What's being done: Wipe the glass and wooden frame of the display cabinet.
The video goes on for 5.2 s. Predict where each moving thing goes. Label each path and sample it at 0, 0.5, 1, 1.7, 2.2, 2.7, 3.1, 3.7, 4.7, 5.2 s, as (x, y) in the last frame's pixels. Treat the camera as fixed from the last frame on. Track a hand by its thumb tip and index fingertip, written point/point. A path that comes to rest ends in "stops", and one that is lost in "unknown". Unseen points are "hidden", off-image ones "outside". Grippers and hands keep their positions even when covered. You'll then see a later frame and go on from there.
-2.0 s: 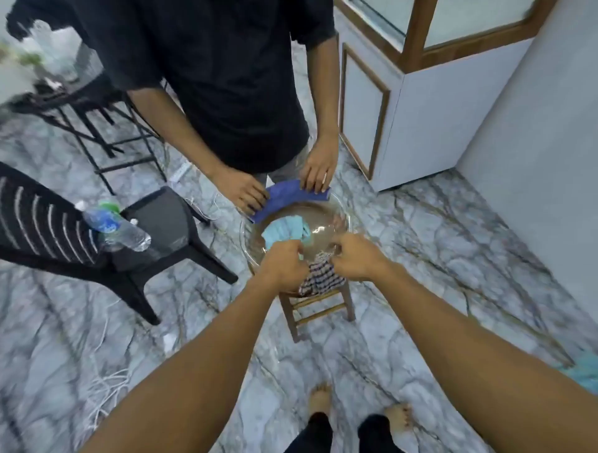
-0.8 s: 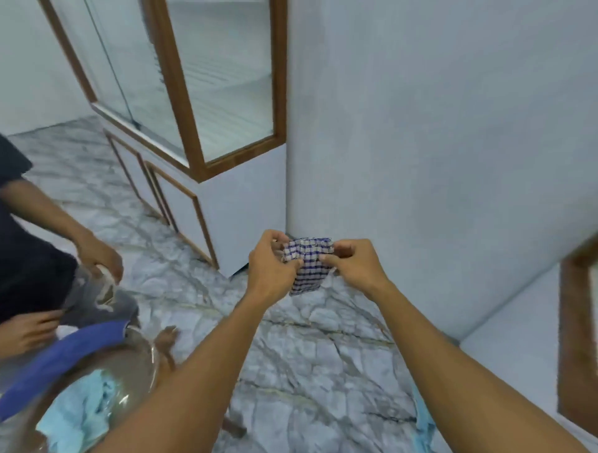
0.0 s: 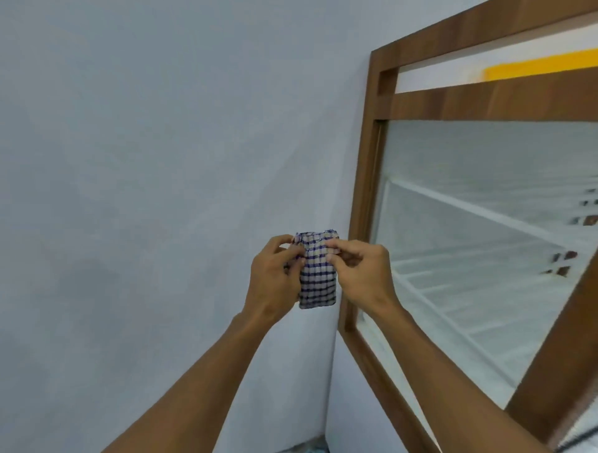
blue and white checkered rag: (317, 268) (377, 159) (388, 148) (402, 148) (453, 156) (533, 171) (543, 182) (558, 194) (381, 172) (417, 174)
left hand: (294, 258)/(301, 250) (373, 164)/(369, 142) (398, 159)/(395, 135) (415, 158)/(413, 129) (474, 168)/(478, 130) (559, 192)/(579, 146) (570, 204)/(595, 155) (582, 233)/outside (396, 181)/(395, 156) (435, 187)/(436, 157)
right hand: (330, 255)/(326, 241) (391, 149)/(391, 141) (409, 141)/(410, 134) (449, 162)/(468, 125) (493, 173)/(519, 132) outside outside outside (426, 189)/(432, 159) (479, 198)/(503, 164)

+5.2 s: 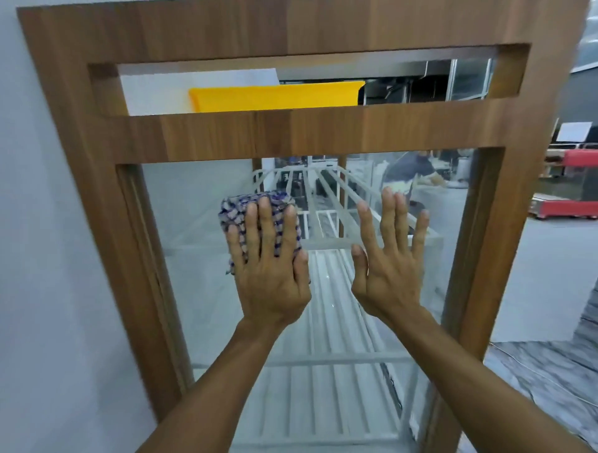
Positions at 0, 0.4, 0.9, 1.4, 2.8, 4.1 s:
blue and white checkered rag: (262, 234) (370, 221) (428, 245) (433, 248) (239, 248) (421, 255)
left hand: (295, 241)/(280, 203) (401, 235)/(398, 194) (448, 266)/(462, 228) (457, 268)/(464, 230) (271, 271)/(270, 234) (449, 270)/(452, 233)
right hand: (358, 236)/(370, 195) (417, 233)/(427, 192) (485, 238)/(501, 198) (488, 243)/(497, 205) (280, 256)/(287, 216) (475, 282)/(492, 246)

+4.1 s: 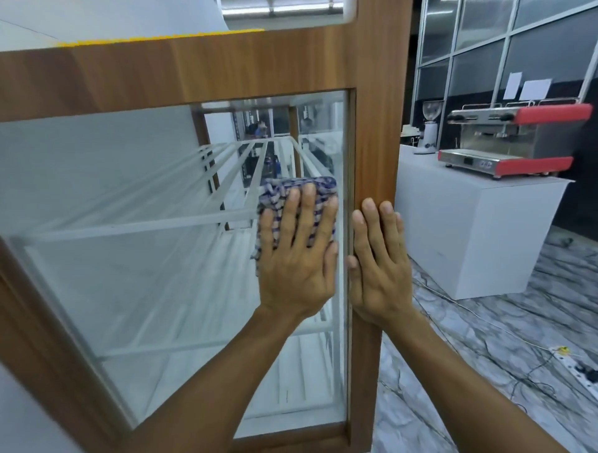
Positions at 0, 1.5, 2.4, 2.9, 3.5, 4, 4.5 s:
blue and white checkered rag: (297, 222) (98, 336) (247, 338) (279, 311) (315, 306) (242, 346) (110, 368)
left hand: (330, 237)/(324, 196) (140, 342)/(113, 310) (273, 355)/(275, 324) (308, 327)/(308, 292) (343, 323)/(343, 294) (272, 356)/(267, 327) (140, 369)/(112, 344)
right hand: (355, 247)/(364, 207) (152, 333)/(141, 297) (289, 341)/(298, 300) (338, 335)/(351, 307) (345, 345)/(355, 308) (278, 371)/(283, 334) (163, 367)/(159, 345)

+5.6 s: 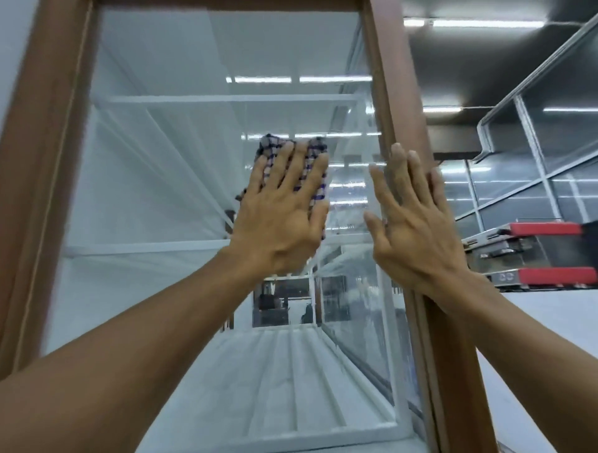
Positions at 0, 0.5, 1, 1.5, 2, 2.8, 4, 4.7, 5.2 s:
blue and white checkered rag: (289, 179) (360, 164) (338, 214) (222, 212) (81, 219) (297, 148) (180, 261) (125, 278) (293, 277)
left hand: (320, 198)/(315, 148) (393, 182)/(382, 136) (366, 242)/(366, 192) (253, 232)/(250, 183) (114, 234)/(103, 182) (332, 164)/(322, 120) (211, 281)/(210, 228) (162, 291)/(148, 238) (318, 308)/(322, 254)
right hand: (369, 211)/(380, 158) (404, 214)/(409, 168) (376, 233)/(386, 186) (261, 227)/(276, 182) (177, 242)/(187, 195) (365, 213)/(377, 165) (214, 267)/(235, 218) (193, 296)/(197, 244) (364, 291)/(377, 237)

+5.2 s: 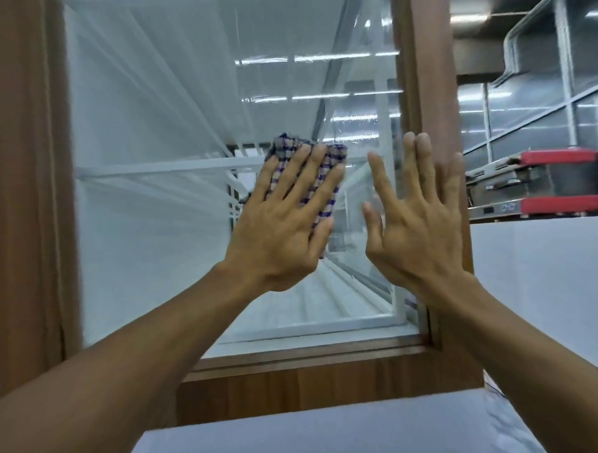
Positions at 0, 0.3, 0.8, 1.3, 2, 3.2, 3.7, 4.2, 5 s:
blue and white checkered rag: (302, 187) (361, 196) (363, 197) (317, 215) (98, 234) (373, 260) (374, 277) (388, 300) (332, 310)
left hand: (326, 215)/(330, 163) (385, 228)/(389, 178) (387, 229)/(395, 178) (346, 246)/(350, 194) (136, 249)/(113, 197) (384, 304)/(404, 259) (374, 322)/(408, 289) (396, 352)/(424, 321) (336, 360)/(370, 324)
right hand: (371, 197)/(386, 144) (406, 211)/(428, 158) (420, 217)/(433, 166) (376, 225)/(394, 174) (168, 242)/(169, 189) (412, 289)/(444, 238) (413, 335)/(454, 298) (414, 339)/(457, 302) (366, 339)/(405, 303)

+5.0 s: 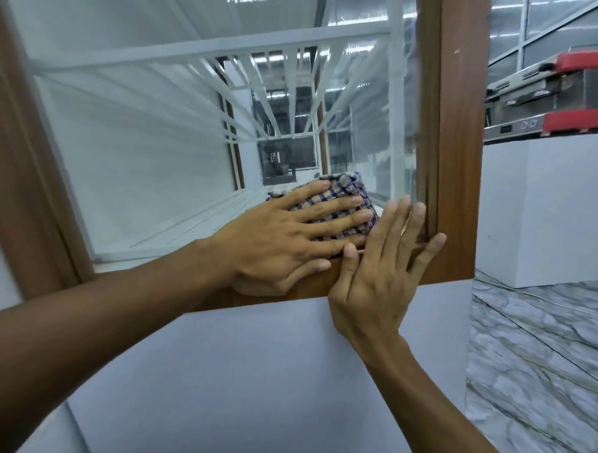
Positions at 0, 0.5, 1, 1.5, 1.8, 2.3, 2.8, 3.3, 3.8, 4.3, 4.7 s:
blue and white checkered rag: (327, 210) (212, 220) (108, 221) (94, 232) (89, 225) outside outside outside outside outside outside
left hand: (330, 256)/(365, 224) (220, 264)/(246, 223) (149, 239)/(125, 185) (147, 246)/(109, 195) (140, 244)/(104, 193) outside outside outside outside outside outside
right hand: (360, 237)/(402, 202) (274, 236)/(299, 193) (172, 241)/(170, 185) (171, 241)/(174, 185) (154, 234)/(145, 176) outside outside outside outside outside outside

